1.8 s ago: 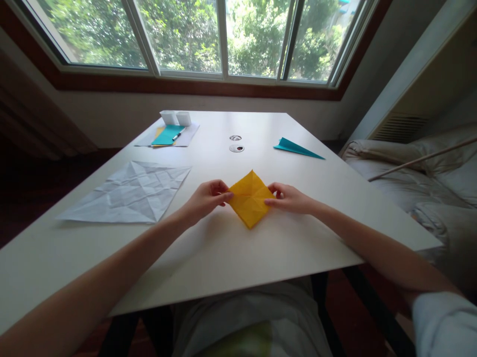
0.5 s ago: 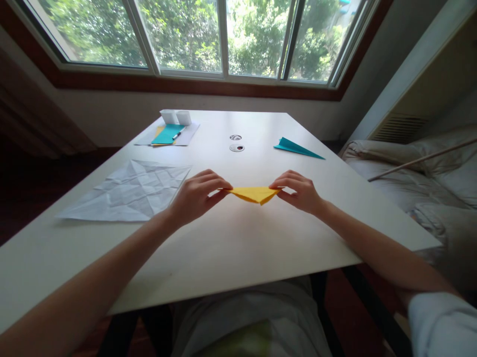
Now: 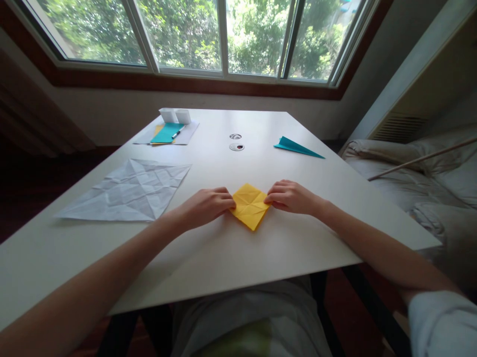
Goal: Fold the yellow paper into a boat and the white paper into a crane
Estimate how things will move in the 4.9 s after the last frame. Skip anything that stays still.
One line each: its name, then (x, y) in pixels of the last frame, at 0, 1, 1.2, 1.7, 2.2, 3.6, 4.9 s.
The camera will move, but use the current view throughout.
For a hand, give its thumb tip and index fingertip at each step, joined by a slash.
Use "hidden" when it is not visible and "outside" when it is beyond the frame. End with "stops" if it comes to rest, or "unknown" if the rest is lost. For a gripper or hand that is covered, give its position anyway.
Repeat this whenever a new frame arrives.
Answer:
left hand: (229, 207)/(234, 213) (231, 215)/(236, 216) (231, 211)/(237, 214) (231, 208)/(235, 212) (231, 201)/(239, 187) (218, 207)/(217, 214) (225, 211)/(227, 207)
right hand: (270, 204)/(266, 205) (268, 217)/(264, 209) (268, 213)/(264, 209) (269, 216)/(264, 208) (267, 199)/(259, 188) (274, 204)/(270, 207) (262, 211)/(253, 211)

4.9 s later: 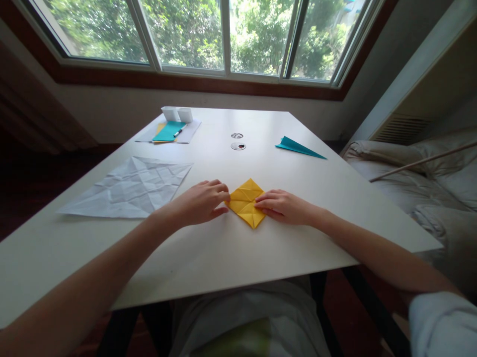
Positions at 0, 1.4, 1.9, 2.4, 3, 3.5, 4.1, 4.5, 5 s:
yellow folded origami paper: (248, 202) (255, 202) (256, 202) (255, 202) (254, 203) (251, 203) (253, 202) (255, 199) (256, 187)
left hand: (227, 209)/(229, 206) (242, 204)/(243, 197) (240, 203)/(244, 206) (242, 210)/(250, 210) (240, 212)/(247, 213) (222, 208)/(219, 214) (238, 211)/(240, 202) (232, 200)/(232, 204) (229, 187)/(229, 189)
right hand: (264, 211)/(254, 210) (257, 205)/(259, 207) (257, 203)/(260, 202) (262, 208)/(255, 209) (261, 210)/(254, 211) (260, 211)/(254, 213) (262, 210)/(254, 210) (265, 211)/(254, 205) (271, 191)/(265, 185)

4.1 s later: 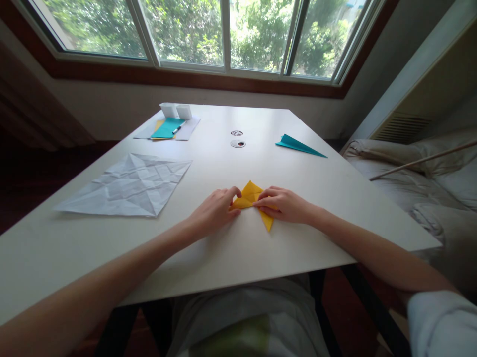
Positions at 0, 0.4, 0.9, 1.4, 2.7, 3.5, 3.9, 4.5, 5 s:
yellow folded origami paper: (253, 200) (255, 197) (256, 185) (255, 204) (257, 214) (258, 213) (258, 214) (253, 202) (248, 183)
left hand: (238, 209)/(239, 199) (231, 197)/(231, 201) (228, 184)/(228, 187) (235, 201)/(239, 198) (244, 218)/(257, 216) (239, 220)/(263, 228) (238, 221)/(261, 227) (233, 194)/(240, 179) (251, 193)/(234, 182)
right hand: (262, 208)/(254, 208) (265, 209)/(254, 203) (271, 189)/(265, 183) (268, 198)/(263, 195) (263, 200)/(256, 201) (270, 203)/(274, 197) (274, 201)/(273, 196) (266, 202)/(268, 200) (261, 194)/(265, 194)

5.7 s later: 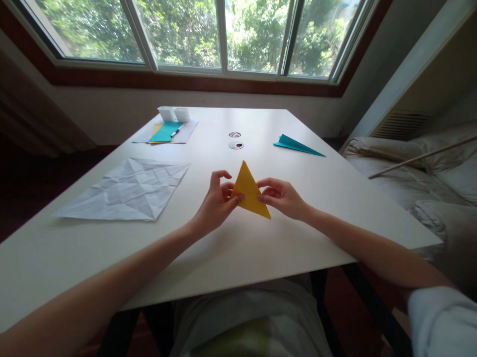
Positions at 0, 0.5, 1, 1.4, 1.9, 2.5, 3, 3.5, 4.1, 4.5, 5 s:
yellow folded origami paper: (248, 192) (247, 195) (246, 198) (246, 199) (249, 200) (250, 199) (250, 202) (250, 199) (247, 210) stops
left hand: (245, 197)/(234, 182) (247, 195)/(246, 192) (251, 201)/(250, 192) (254, 202)/(248, 192) (251, 199)/(247, 190) (240, 196)/(247, 189) (242, 195)/(235, 184) (246, 194)/(242, 189) (234, 211)/(243, 208) (242, 210)/(247, 201) (244, 213)/(250, 194)
right hand: (258, 198)/(254, 189) (253, 201)/(250, 190) (252, 207)/(247, 187) (250, 212)/(247, 187) (251, 207)/(248, 186) (256, 196)/(251, 180) (259, 194)/(255, 178) (257, 193)/(254, 184) (263, 214)/(251, 204) (257, 204)/(250, 203) (257, 202)/(252, 197)

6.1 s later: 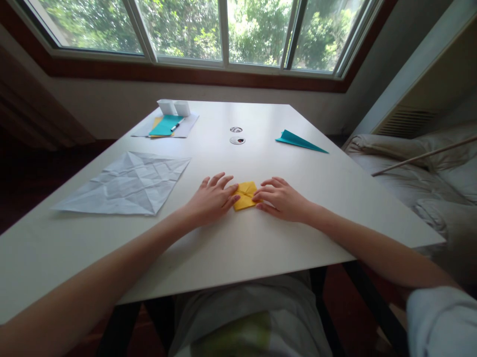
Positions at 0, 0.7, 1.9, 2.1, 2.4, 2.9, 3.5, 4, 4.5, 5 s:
left hand: (238, 196)/(239, 187) (244, 223)/(262, 209) (236, 205)/(242, 202) (238, 209)/(242, 206) (241, 209)/(240, 206) (240, 206)/(241, 207) (243, 205)/(240, 195) (244, 203)/(239, 193) (240, 198)/(237, 199) (242, 198)/(239, 199)
right hand: (258, 206)/(255, 203) (259, 202)/(253, 189) (266, 202)/(263, 199) (264, 204)/(258, 200) (262, 200)/(257, 200) (262, 199)/(259, 202) (260, 199)/(256, 190) (260, 199)/(263, 195) (259, 198)/(261, 196) (253, 201)/(263, 199)

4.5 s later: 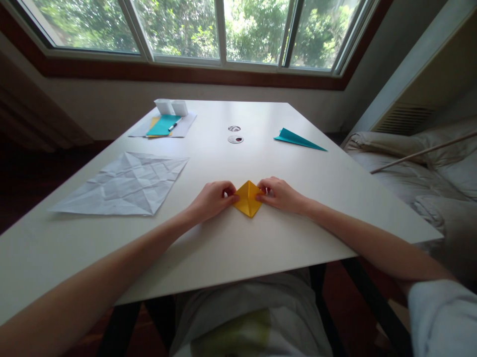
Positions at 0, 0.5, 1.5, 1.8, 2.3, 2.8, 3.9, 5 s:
left hand: (238, 197)/(235, 198) (240, 197)/(237, 198) (232, 200)/(237, 200) (231, 200)/(235, 203) (234, 203)/(237, 207) (238, 206)/(246, 209) (234, 214)/(241, 213) (239, 198)/(231, 194)
right hand: (257, 197)/(259, 195) (251, 199)/(261, 197) (250, 200)/(256, 194) (251, 204)/(253, 199) (258, 217)/(254, 214) (258, 214)/(254, 215) (254, 207)/(250, 199) (251, 210)/(260, 196)

